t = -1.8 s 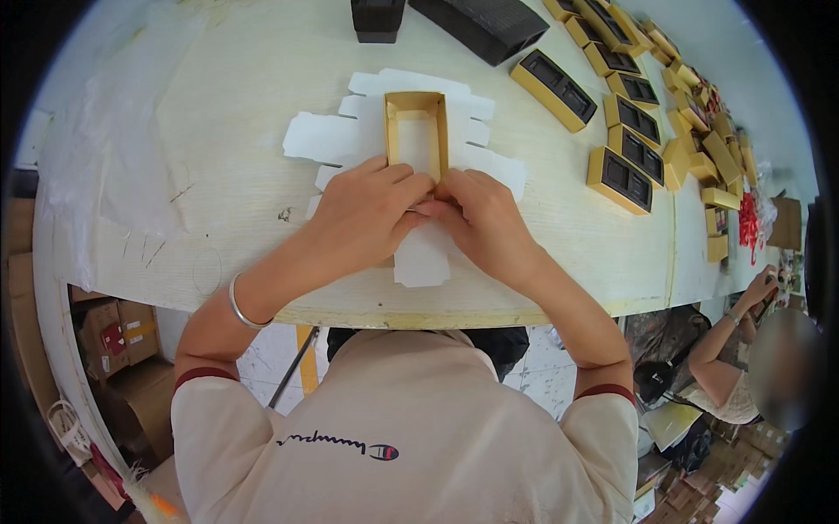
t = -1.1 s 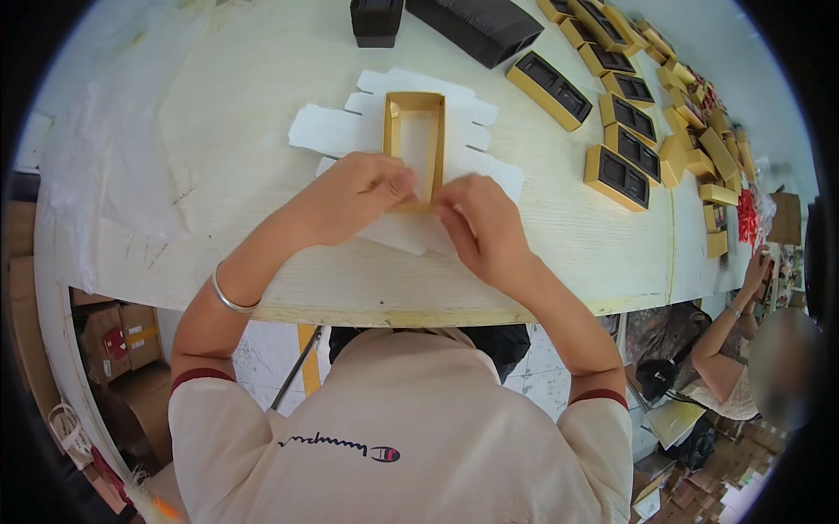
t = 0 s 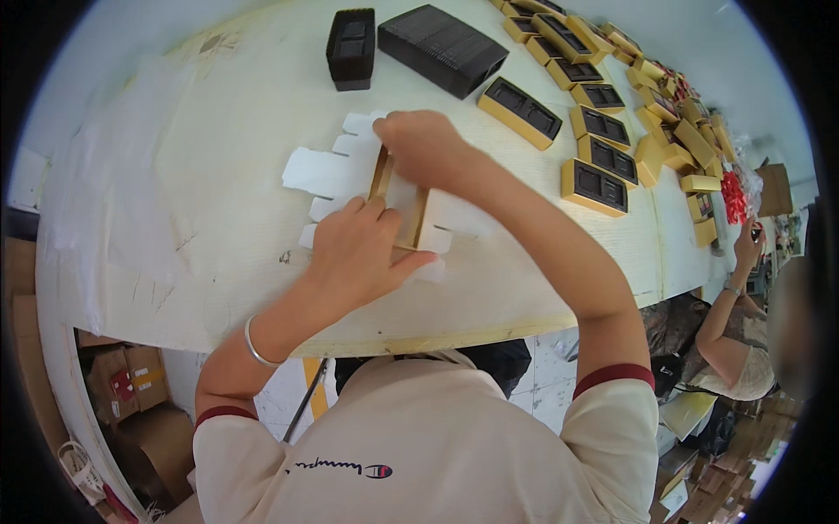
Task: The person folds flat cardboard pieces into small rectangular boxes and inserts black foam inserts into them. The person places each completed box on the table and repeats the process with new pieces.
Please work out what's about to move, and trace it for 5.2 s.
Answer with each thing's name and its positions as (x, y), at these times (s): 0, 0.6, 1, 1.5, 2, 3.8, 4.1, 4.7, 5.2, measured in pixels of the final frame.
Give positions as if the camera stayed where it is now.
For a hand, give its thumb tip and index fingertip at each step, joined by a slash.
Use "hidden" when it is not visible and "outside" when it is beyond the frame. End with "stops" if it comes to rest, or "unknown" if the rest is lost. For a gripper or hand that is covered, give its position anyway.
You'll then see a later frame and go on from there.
gold cardboard box: (400, 196) (400, 192) (408, 190) (401, 187) (404, 205) (398, 204) (468, 228) (591, 141) (588, 138)
black tray insert: hidden hidden (354, 33) (418, 55) (438, 178) (403, 192) (476, 221) (598, 136) (594, 134)
gold cardboard box: hidden hidden hidden hidden hidden (396, 159) (396, 159) (385, 198) (385, 208)
stack of flat white cardboard blanks: (354, 183) (354, 183) (354, 183) (354, 183) (354, 183) (354, 183) (354, 183) (390, 205) (384, 212)
left hand: (422, 256)/(387, 244) (378, 239)/(367, 178) (379, 234)/(367, 175) (376, 231)/(365, 158) (366, 237)/(380, 163) (377, 222)/(393, 161) (411, 264)/(423, 178) (382, 303)/(387, 225) (358, 285)/(360, 244)
right hand: (398, 151)/(395, 146) (426, 133)/(422, 114) (367, 64)/(371, 59) (506, 13)/(497, 37) (496, 150)/(498, 168) (414, 241)/(411, 191) (501, 271)/(493, 225) (583, 167)/(597, 141) (440, 267)/(445, 252)

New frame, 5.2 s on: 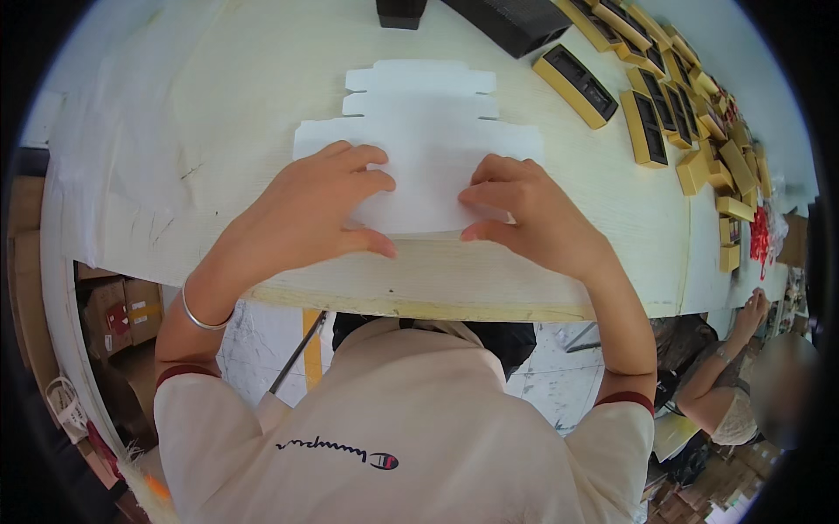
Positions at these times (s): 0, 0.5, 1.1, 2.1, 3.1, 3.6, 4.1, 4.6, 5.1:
gold cardboard box: (419, 155) (420, 145) (416, 124) (424, 151) (428, 126) (427, 136) (430, 143) (428, 139) (430, 127)
stack of flat white cardboard blanks: (419, 157) (374, 122) stops
left hand: (376, 234)/(385, 189) (401, 183)/(400, 160) (392, 148)/(386, 139) (438, 135)/(430, 84) (386, 128)/(391, 105) (388, 134)/(428, 102) (390, 221)/(406, 193) (421, 205)/(408, 194) (428, 179)/(411, 176)
right hand: (470, 229)/(478, 213) (470, 194)/(463, 178) (438, 152)/(444, 154) (490, 181)/(491, 174) (458, 148)/(455, 148) (446, 210)/(430, 190) (448, 215)/(453, 203) (465, 237)/(456, 203) (440, 191)/(446, 160)

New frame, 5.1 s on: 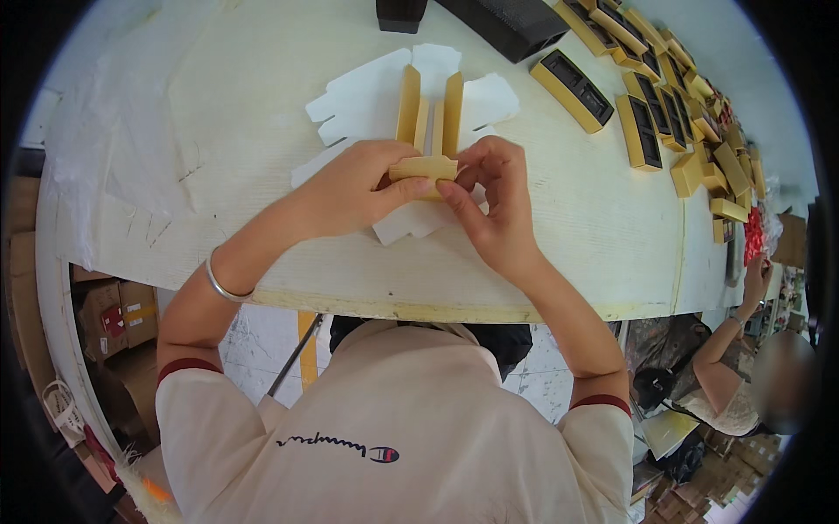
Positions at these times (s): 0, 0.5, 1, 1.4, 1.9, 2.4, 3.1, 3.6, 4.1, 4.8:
gold cardboard box: (429, 131) (426, 127) (446, 106) (434, 157) (428, 132) (416, 138) (413, 127) (423, 139) (432, 144) (414, 141)
left hand: (427, 183)/(410, 180) (414, 197)/(417, 186) (391, 158)/(418, 116) (398, 217)/(404, 172) (422, 207)/(421, 191) (418, 202)/(417, 191) (418, 197)/(418, 181) (421, 215)/(402, 196) (424, 210)/(412, 182) (381, 188)/(381, 115)
right hand: (438, 195)/(445, 164) (452, 201)/(438, 191) (462, 161)/(468, 152) (486, 196)/(459, 173) (450, 200)/(449, 183) (463, 253)/(450, 215) (455, 198)/(443, 182) (449, 106)/(443, 85) (441, 123)/(441, 102) outside

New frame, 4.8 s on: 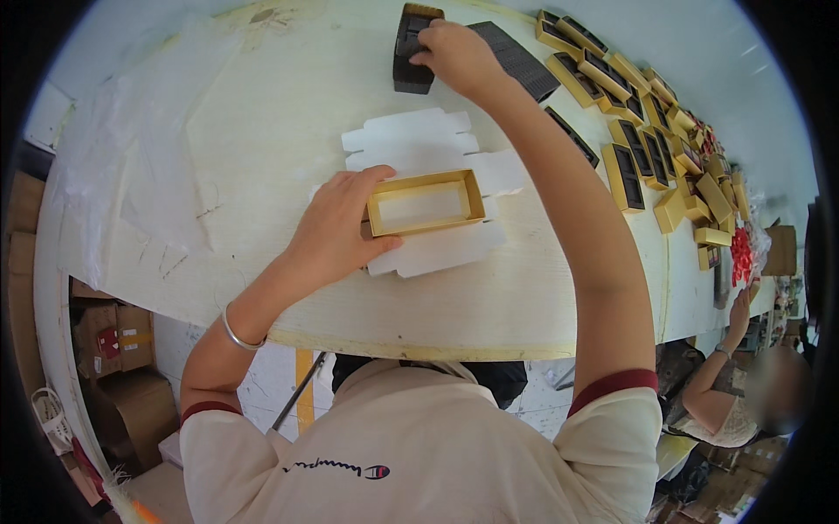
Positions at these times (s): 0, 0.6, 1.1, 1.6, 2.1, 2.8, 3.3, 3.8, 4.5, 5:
gold cardboard box: (425, 203) (427, 215) (437, 236) (440, 234) (439, 228) (463, 218) (605, 175) stops
black tray insert: (417, 31) (487, 213) (443, 224) (442, 227) (442, 222) (468, 215) (613, 171) stops
gold cardboard box: hidden hidden hidden hidden hidden (442, 170) (414, 197) (422, 208) (419, 199) (425, 198)
stack of flat white cardboard blanks: (419, 190) (419, 190) (419, 190) (419, 190) (419, 190) (419, 190) (411, 202) (421, 211) (423, 240) (423, 240)
left hand: (390, 241)/(391, 174) (397, 251)/(410, 183) (420, 257)/(435, 176) (428, 251)/(451, 189) (419, 247)/(449, 191) (416, 239)/(416, 154) (412, 304)/(431, 232) (392, 292)/(406, 240) (403, 242)/(391, 236) (400, 220)/(399, 212)
right hand: (415, 53)/(428, 50) (556, 201)/(551, 234) (490, 243)/(480, 208) (475, 262)/(472, 234) (467, 259)/(465, 217) (502, 260)/(502, 230) (595, 199)/(613, 177) (473, 276)/(462, 252) (465, 245)/(472, 244) (461, 237)/(459, 226)

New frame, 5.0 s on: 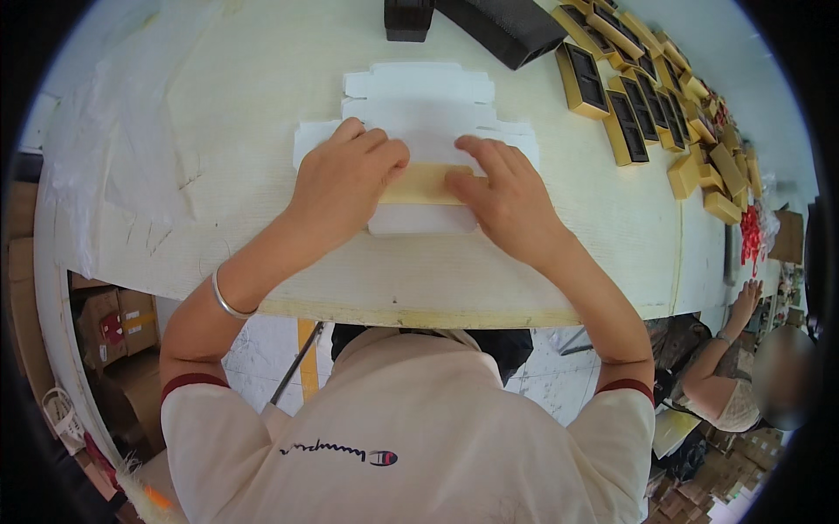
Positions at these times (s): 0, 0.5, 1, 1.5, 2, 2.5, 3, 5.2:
gold cardboard box: (419, 147) (417, 143) (417, 128) (425, 119) (424, 129) (415, 131) (423, 117) (409, 128)
left hand: (392, 172)/(390, 164) (393, 198)/(393, 184) (395, 147)/(399, 141) (376, 122)/(375, 125) (424, 110)/(415, 63) (388, 187)/(396, 163) (397, 126)/(390, 115) (414, 166)/(414, 178)
right hand: (461, 190)/(458, 177) (454, 199)/(454, 190) (443, 160)/(443, 164) (439, 252)/(431, 184) (487, 169)/(479, 160) (446, 178)/(450, 164) (445, 142)/(440, 139) (436, 194)/(438, 172)

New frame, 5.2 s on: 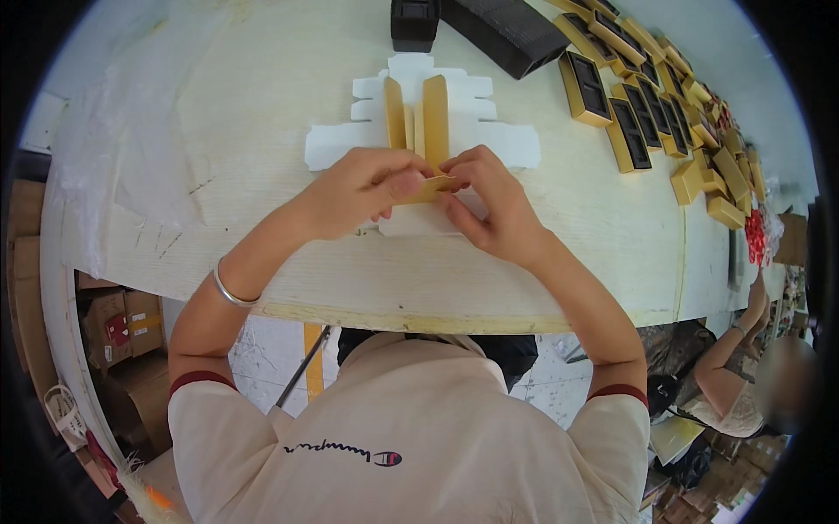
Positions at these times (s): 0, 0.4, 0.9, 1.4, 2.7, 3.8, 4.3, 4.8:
gold cardboard box: (417, 138) (419, 140) (419, 137) (422, 128) (443, 155) (416, 140) (405, 151) (402, 143)
left hand: (422, 175)/(422, 187) (430, 201)/(425, 170) (418, 197)/(417, 160) (409, 177)/(408, 136) (383, 187)/(405, 168) (421, 201)/(416, 192) (409, 209)/(410, 189) (403, 187)/(403, 143)
right hand: (443, 203)/(446, 181) (437, 201)/(443, 160) (444, 201)/(438, 178) (449, 184)/(439, 152) (512, 151)/(509, 133) (436, 207)/(443, 181) (445, 215)/(434, 194) (427, 195)/(428, 183)

